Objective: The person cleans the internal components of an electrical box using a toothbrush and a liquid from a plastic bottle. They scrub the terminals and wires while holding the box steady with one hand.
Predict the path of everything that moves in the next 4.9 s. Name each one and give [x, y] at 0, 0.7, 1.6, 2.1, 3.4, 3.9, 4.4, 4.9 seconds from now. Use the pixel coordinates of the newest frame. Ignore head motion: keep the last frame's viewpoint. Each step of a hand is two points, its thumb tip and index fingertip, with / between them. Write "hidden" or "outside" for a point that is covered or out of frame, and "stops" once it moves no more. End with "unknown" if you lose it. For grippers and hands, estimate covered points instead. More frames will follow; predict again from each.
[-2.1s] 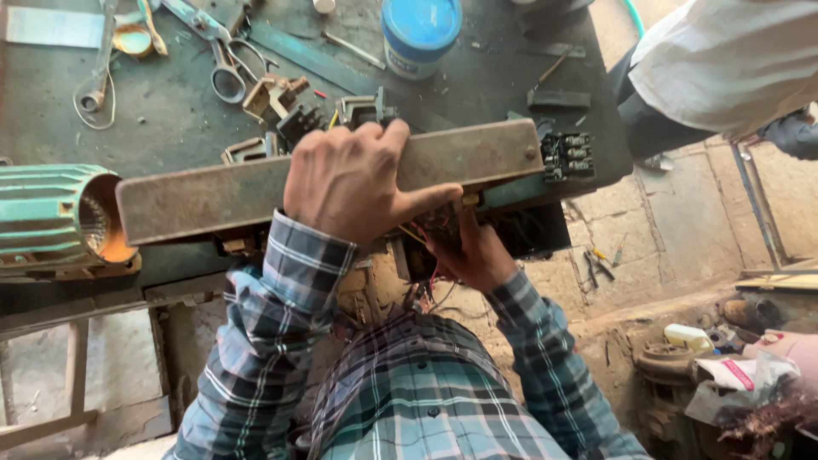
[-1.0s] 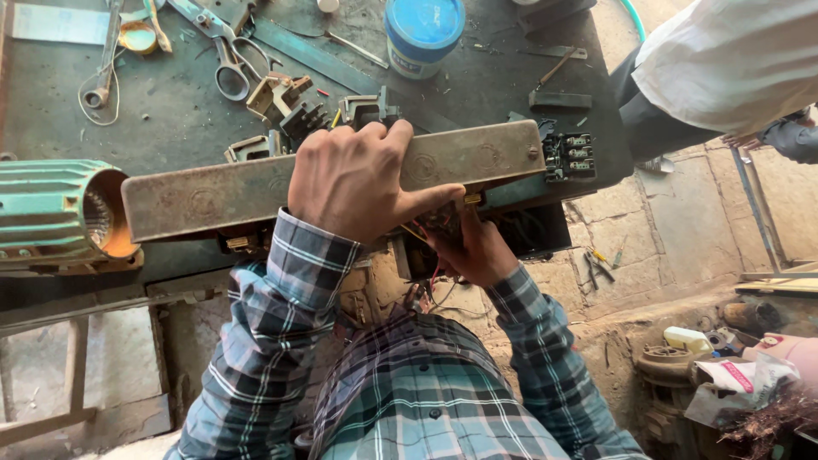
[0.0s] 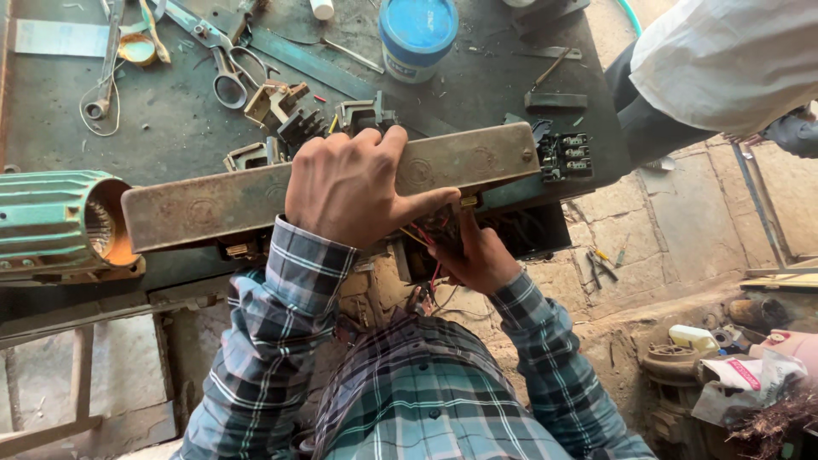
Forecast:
right hand: [434, 242]/[456, 184] [431, 239]/[441, 203] [430, 238]/[440, 200] [433, 240]/[451, 187] [432, 239]/[449, 189] [431, 242]/[455, 183] [433, 239]/[444, 191] [427, 240]/[437, 205]

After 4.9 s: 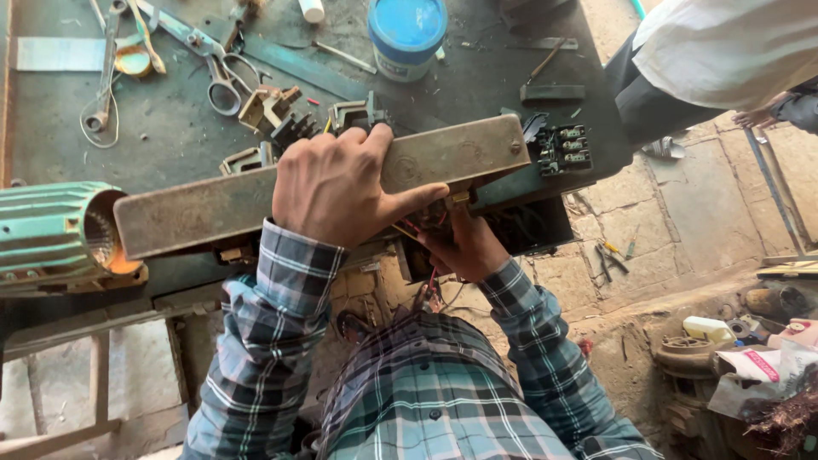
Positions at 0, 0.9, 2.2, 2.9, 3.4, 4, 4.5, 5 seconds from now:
rusty metal electrical box: [325, 195] [319, 197] [329, 198] [327, 197] [326, 192] [337, 187] [317, 184] [307, 192]
left hand: [443, 197]/[367, 168] [440, 196]/[369, 157] [444, 191]/[367, 160] [444, 188]/[369, 158] [443, 178]/[368, 158] [414, 175]/[378, 114] [235, 172]/[208, 131] [243, 195]/[233, 130]
right hand: [423, 242]/[431, 206] [427, 241]/[436, 204] [480, 247]/[486, 196] [431, 238]/[468, 167] [422, 232]/[453, 158] [476, 247]/[472, 205] [425, 282]/[415, 241] [279, 283]/[269, 238]

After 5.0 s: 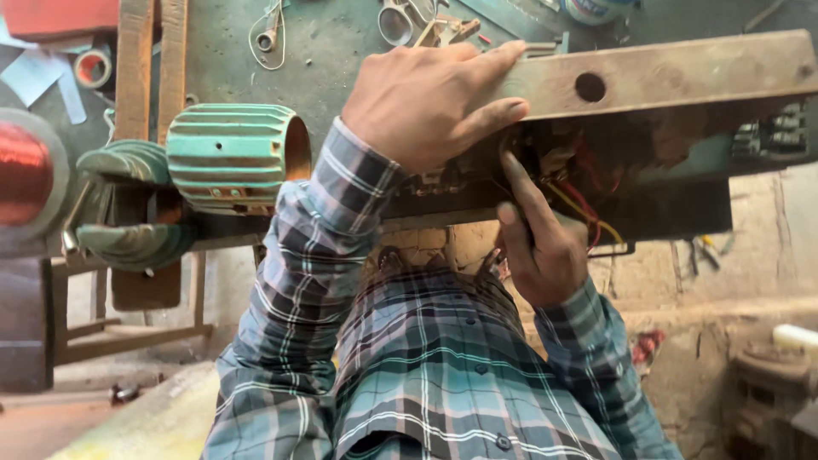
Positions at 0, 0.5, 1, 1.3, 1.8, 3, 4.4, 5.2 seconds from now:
rusty metal electrical box: [588, 115] [561, 125] [550, 110] [552, 115] [550, 113] [559, 74] [518, 207] [567, 126]
left hand: [519, 108]/[511, 38] [503, 121]/[505, 40] [513, 112]/[507, 30] [513, 115]/[509, 32] [513, 117]/[511, 32] [434, 64]/[477, 14] [424, 126]/[452, 106] [488, 98]/[484, 50]
right hand: [510, 209]/[513, 160] [432, 203]/[441, 174] [404, 239]/[448, 181] [401, 240]/[447, 179] [405, 231]/[437, 178] [468, 320]/[472, 293] [613, 317]/[610, 300] [690, 150]/[689, 125]

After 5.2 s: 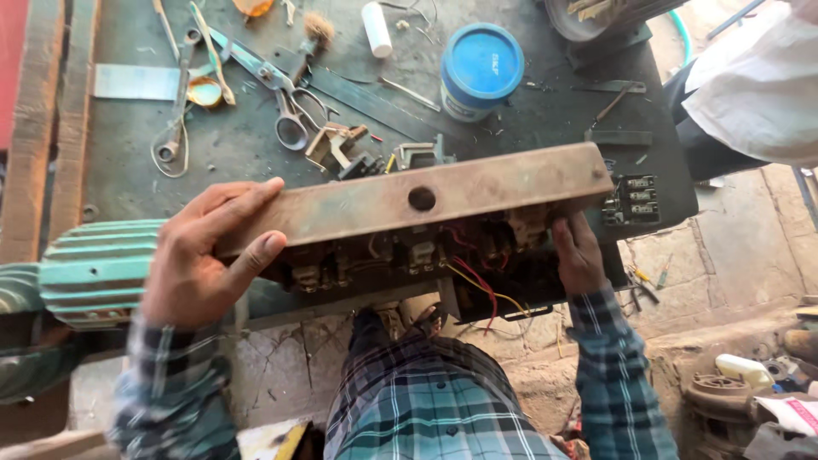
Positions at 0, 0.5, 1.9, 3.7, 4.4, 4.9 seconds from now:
rusty metal electrical box: [419, 220] [402, 214] [390, 179] stops
green and white toothbrush: [212, 54] [212, 54] [212, 54] [289, 195] [351, 323] [337, 314]
clear plastic bottle with blue cap: [253, 6] [253, 6] [253, 6] hidden [451, 184] [395, 185]
left hand: [284, 236]/[273, 182] [263, 161]/[255, 163] [32, 13]/outside [261, 235]/[279, 224] [324, 297]/[369, 289] [302, 286]/[350, 277]
right hand: [556, 217]/[554, 190] [543, 170]/[532, 174] outside unknown

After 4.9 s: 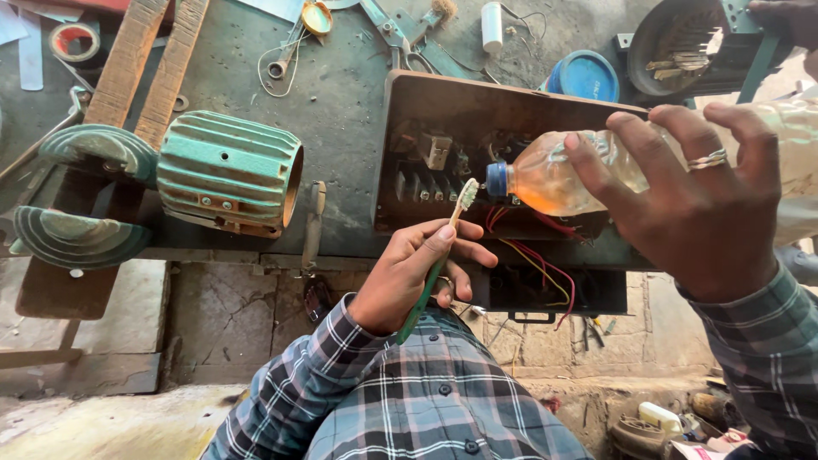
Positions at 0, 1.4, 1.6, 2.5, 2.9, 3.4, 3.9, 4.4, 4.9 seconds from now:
rusty metal electrical box: [511, 160] [511, 160] [511, 160] [511, 160] [511, 160] [511, 160] [511, 160] [498, 173] [494, 167]
green and white toothbrush: [436, 262] [434, 260] [435, 260] [463, 243] [455, 245] [460, 254] [511, 241] [468, 231] [451, 226]
clear plastic bottle with blue cap: [639, 166] [622, 167] [625, 174] outside [339, 4] [334, 38] stops
left hand: [446, 223]/[477, 233] [443, 222]/[475, 234] [443, 222]/[475, 233] [458, 234]/[480, 208] [452, 237]/[475, 217] [456, 242]/[477, 224] [463, 243]/[475, 223] [369, 158]/[353, 122] [374, 157]/[357, 118]
right hand: [610, 154]/[575, 136] [602, 161]/[572, 139] [599, 168]/[570, 146] outside [344, 28]/outside [449, 227]/[473, 180] [530, 298]/[532, 259] [494, 273]/[465, 217] [483, 271]/[452, 207]

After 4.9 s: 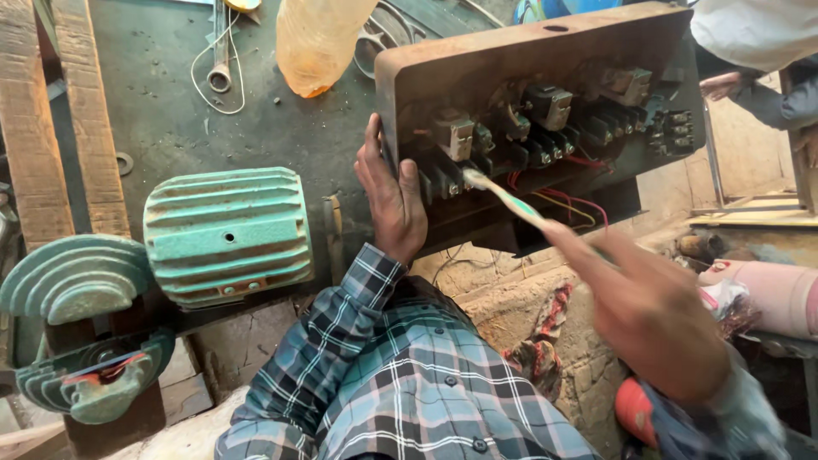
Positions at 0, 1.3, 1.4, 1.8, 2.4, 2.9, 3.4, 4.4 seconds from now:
rusty metal electrical box: [530, 121] [540, 133] [541, 132] [541, 135] [539, 137] [544, 134] [540, 135] [538, 127]
green and white toothbrush: [537, 220] [527, 241] [559, 239] [512, 213] [552, 237] [508, 225] [517, 232] [543, 214]
left hand: [411, 159]/[371, 118] [408, 168]/[386, 125] stops
right hand: [592, 261]/[546, 207] [576, 288]/[545, 241] [600, 305]/[581, 264] [544, 250]/[519, 207] [572, 277]/[567, 241] [512, 246]/[516, 215] [528, 261]/[519, 224] [560, 221]/[547, 199]

